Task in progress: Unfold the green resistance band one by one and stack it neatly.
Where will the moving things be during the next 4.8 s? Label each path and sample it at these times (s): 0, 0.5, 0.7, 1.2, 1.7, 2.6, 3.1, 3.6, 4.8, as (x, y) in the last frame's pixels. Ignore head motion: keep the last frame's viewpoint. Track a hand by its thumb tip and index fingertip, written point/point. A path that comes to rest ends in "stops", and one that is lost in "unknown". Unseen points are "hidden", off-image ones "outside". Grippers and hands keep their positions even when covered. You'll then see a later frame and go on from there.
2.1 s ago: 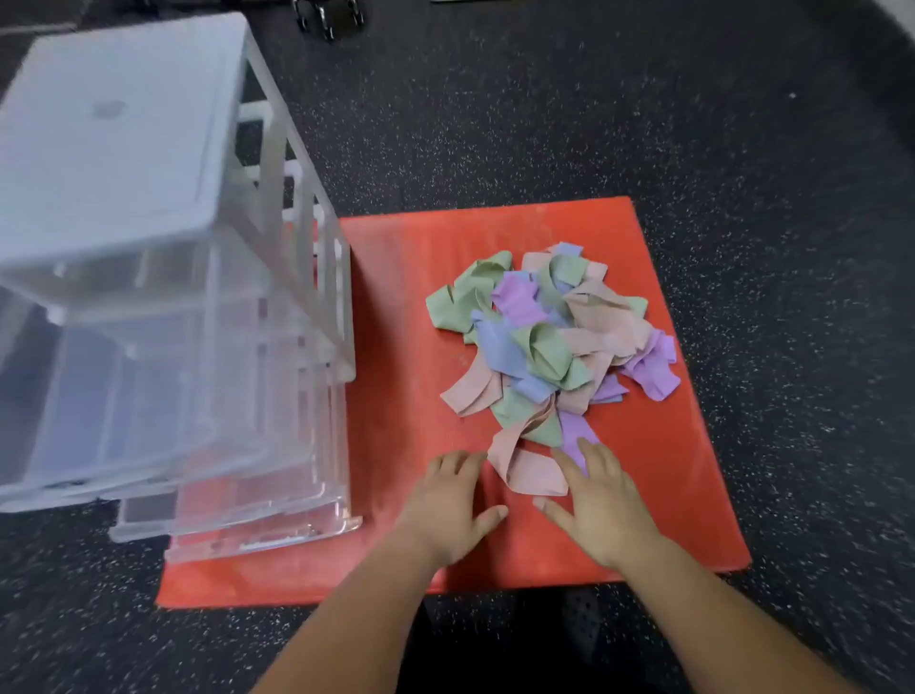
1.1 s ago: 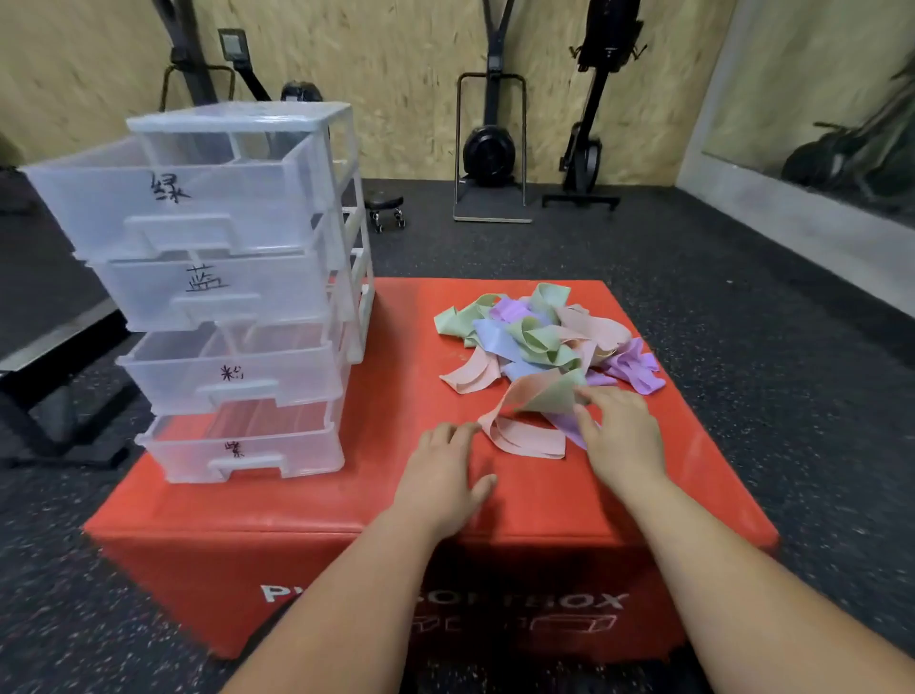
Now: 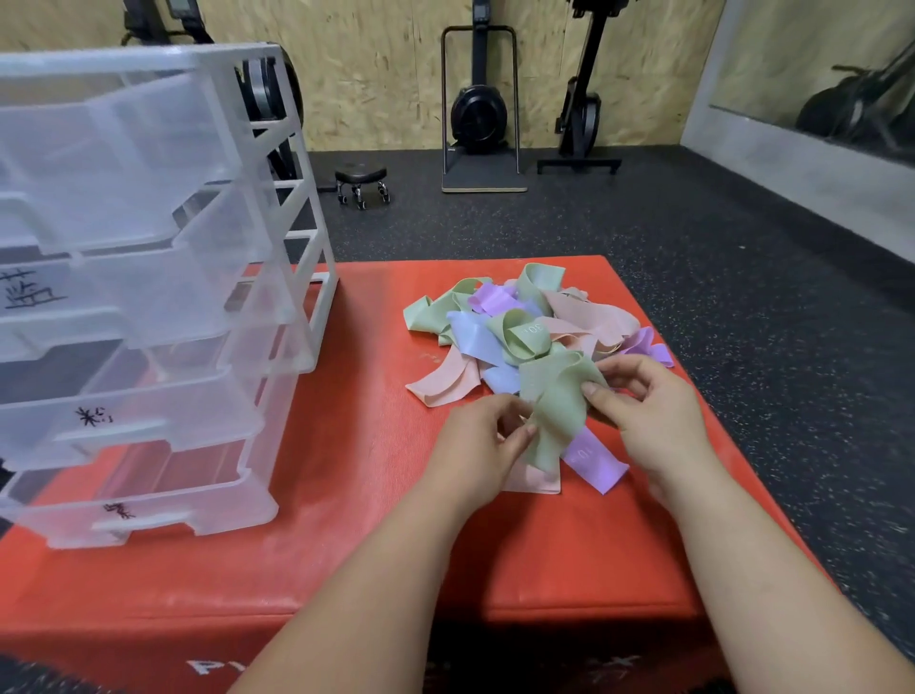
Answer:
green resistance band: (558, 401) (539, 467) (545, 472) (555, 491) (555, 513) (496, 561) (496, 558) (506, 545) (506, 545)
green resistance band: (522, 333) (522, 333) (522, 333) (522, 333) (522, 333) (522, 333) (522, 333) (522, 333) (516, 413)
left hand: (528, 427)/(533, 420) (476, 464)/(493, 449) (502, 443)/(495, 442) (521, 428)/(513, 395) (519, 469)/(514, 455) (371, 531)/(380, 517) (377, 513)/(387, 484) (450, 446)/(452, 422) (512, 450)/(504, 413)
right hand: (588, 394)/(593, 374) (587, 484)/(590, 454) (589, 440)/(600, 462) (561, 441)/(561, 417) (551, 467)/(570, 452) (615, 547)/(600, 517) (610, 536)/(606, 498) (538, 415)/(539, 374) (524, 413)/(528, 380)

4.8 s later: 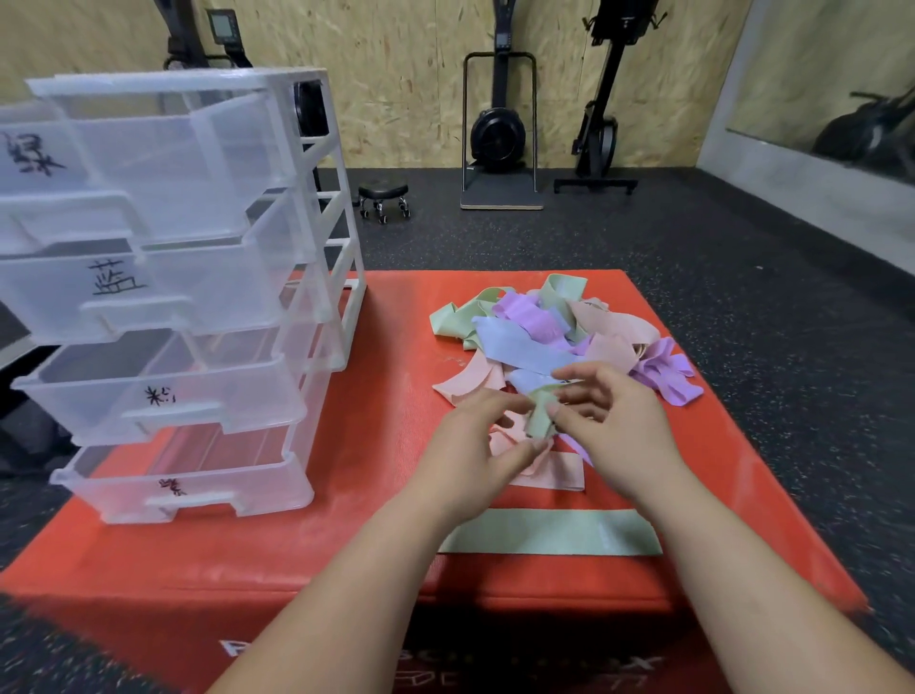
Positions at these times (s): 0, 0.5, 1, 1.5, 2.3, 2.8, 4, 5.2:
green resistance band: (542, 412) (532, 414) (512, 398) (516, 415) (525, 525) (526, 529) (537, 533) (537, 533)
green resistance band: (457, 321) (457, 321) (457, 321) (457, 321) (457, 321) (457, 321) (457, 321) (538, 418)
left hand: (541, 443)/(533, 409) (507, 411)/(509, 422) (450, 380)/(457, 378) (398, 393)/(400, 393) (406, 516)/(397, 503) (406, 558)/(420, 490) (442, 420)/(430, 383) (470, 445)/(464, 416)
right hand: (553, 409)/(557, 377) (526, 420)/(516, 381) (558, 417)/(554, 402) (628, 437)/(627, 433) (640, 523)/(632, 499) (654, 577)/(626, 515) (474, 385)/(472, 351) (596, 468)/(592, 445)

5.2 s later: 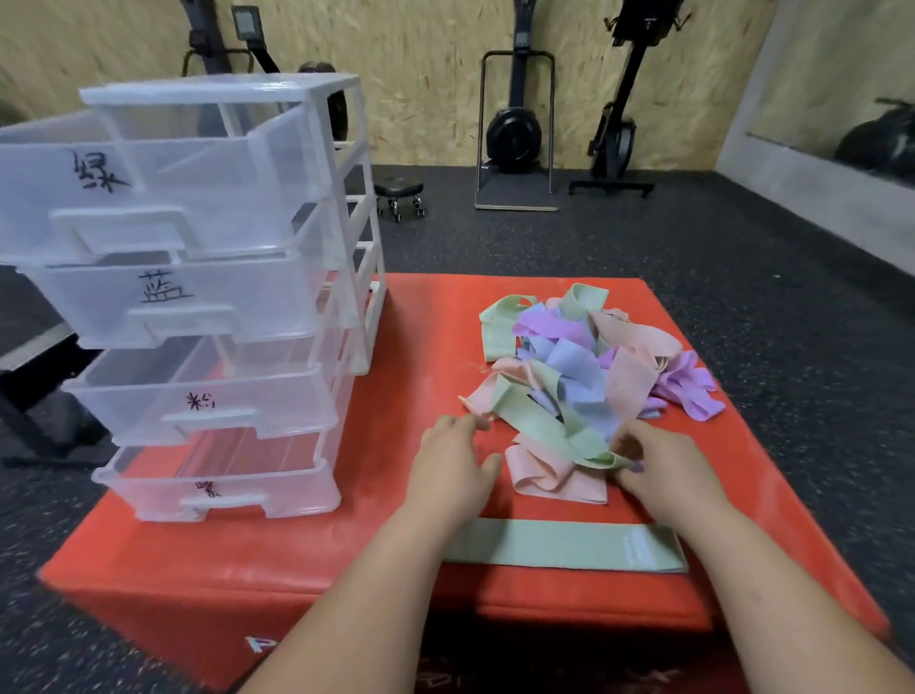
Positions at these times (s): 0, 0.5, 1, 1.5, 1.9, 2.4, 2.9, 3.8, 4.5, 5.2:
green resistance band: (560, 429) (546, 421) (592, 396) (583, 417) (583, 376) (571, 387) (555, 440) (548, 426) (493, 369) (545, 484)
left hand: (494, 456)/(488, 426) (500, 437)/(495, 405) (513, 413)/(507, 398) (512, 415)/(506, 417) (474, 380)/(477, 374) (457, 386)/(460, 383) (460, 424)/(477, 413) (542, 404)/(542, 403) (438, 350)/(436, 347) (435, 450)/(425, 461)
right hand: (619, 483)/(616, 460) (571, 434)/(569, 411) (647, 371)/(645, 358) (636, 441)/(616, 426) (684, 371)/(687, 369) (684, 383)/(684, 383) (661, 406)/(652, 397) (560, 431)/(568, 394) (557, 399)/(549, 382) (638, 494)/(640, 488)

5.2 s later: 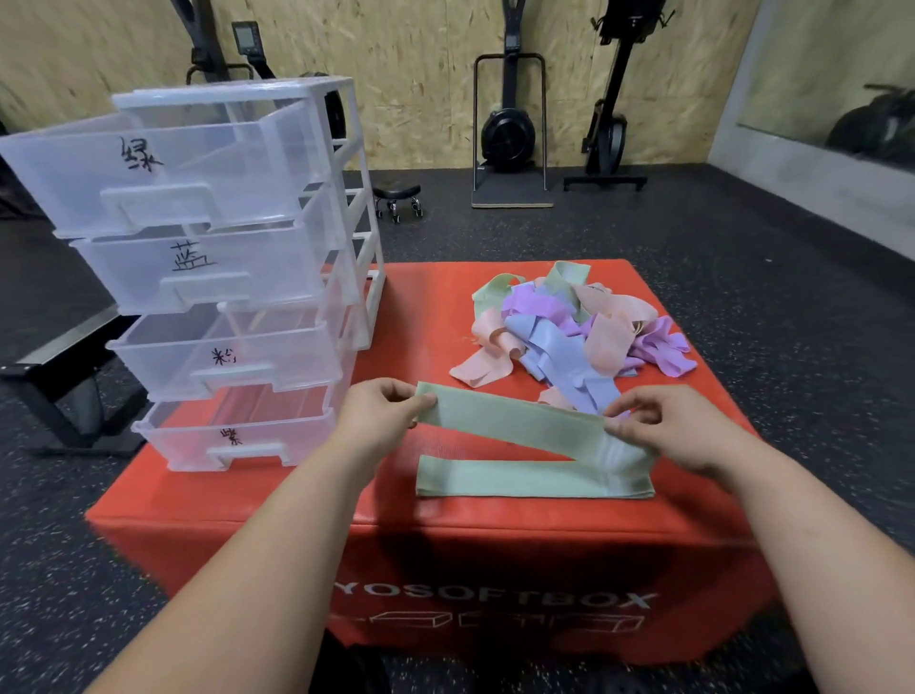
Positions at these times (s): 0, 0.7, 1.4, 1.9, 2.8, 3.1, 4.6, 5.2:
green resistance band: (526, 424) (531, 465) (530, 478) (531, 478) (545, 480) stops
green resistance band: (566, 278) (566, 278) (566, 278) (566, 278) (566, 278) (566, 278) (572, 361) (515, 388)
left hand: (428, 399)/(420, 408) (425, 443)/(416, 441) (429, 505)/(437, 448) (430, 496)/(442, 444) (487, 393)/(474, 355) (498, 379)/(483, 339) (538, 371)/(536, 357) (499, 383)/(490, 367)
right hand: (607, 427)/(608, 422) (634, 455)/(625, 430) (638, 515)/(617, 461) (642, 509)/(625, 468) (532, 372)/(538, 348) (545, 303)/(558, 290) (584, 368)/(575, 320) (537, 383)/(530, 381)

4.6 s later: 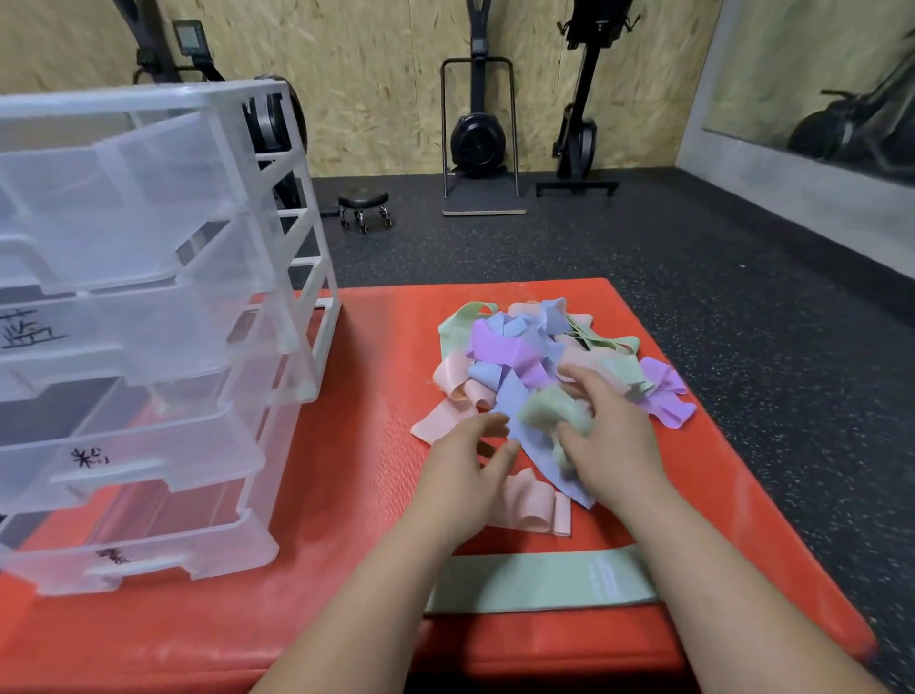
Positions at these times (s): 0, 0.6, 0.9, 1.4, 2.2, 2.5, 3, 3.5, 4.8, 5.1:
green resistance band: (553, 415) (488, 445) (488, 462) (489, 440) (533, 440) (562, 415) (553, 478) (515, 546) (514, 583) (532, 582)
left hand: (513, 440)/(510, 420) (469, 446)/(458, 424) (477, 441)/(464, 433) (467, 420)/(469, 412) (529, 464)/(527, 458) (513, 428)/(517, 426) (442, 524)/(443, 513) (374, 534)/(378, 512) (412, 606)/(408, 524) (469, 528)/(454, 473)
right hand: (569, 432)/(556, 374) (512, 451)/(504, 448) (511, 482)/(498, 479) (542, 451)/(542, 449) (538, 378)/(537, 365) (606, 393)/(615, 378) (648, 450)/(650, 440) (641, 535)/(643, 532) (628, 621)/(608, 544) (605, 499)/(609, 458)

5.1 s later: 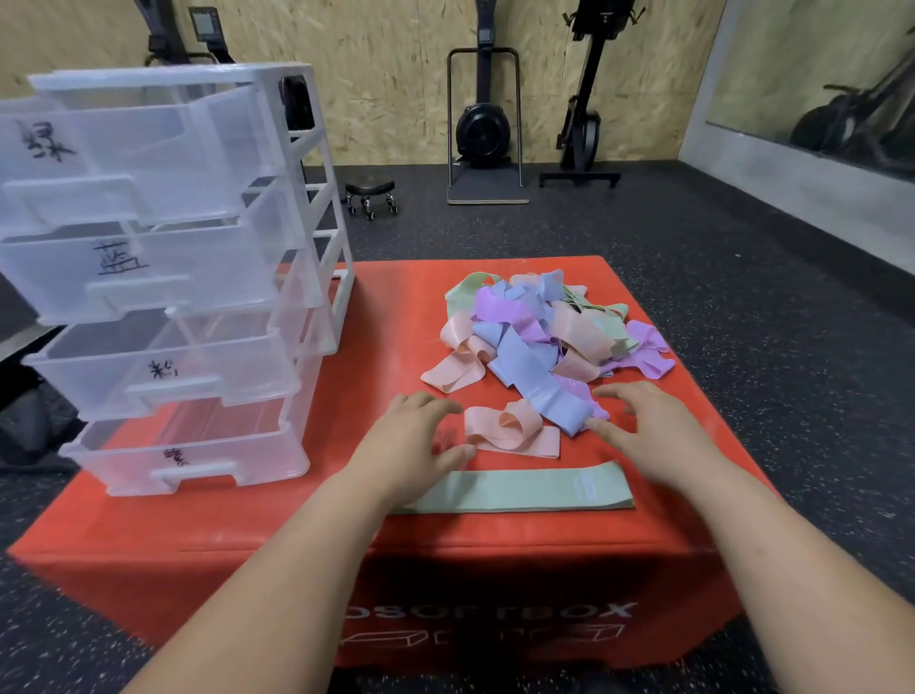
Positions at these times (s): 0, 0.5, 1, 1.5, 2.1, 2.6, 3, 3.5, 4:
green resistance band: (608, 328) (608, 328) (589, 296) (541, 394) (548, 375) (539, 363) (525, 371) (524, 359) (510, 361)
left hand: (473, 444)/(460, 404) (511, 405)/(510, 372) (510, 417)/(529, 379) (531, 393)/(532, 365) (536, 402)/(527, 390) (510, 392)/(504, 386) (477, 373)/(470, 369) (454, 367)/(442, 373) (420, 366)/(413, 369)
right hand: (589, 426)/(594, 394) (597, 351)/(611, 338) (605, 306)/(600, 295) (549, 408)/(552, 376) (560, 364)/(570, 341) (564, 351)/(577, 332) (564, 378)/(567, 353) (595, 357)/(590, 342) (603, 363)/(595, 349)

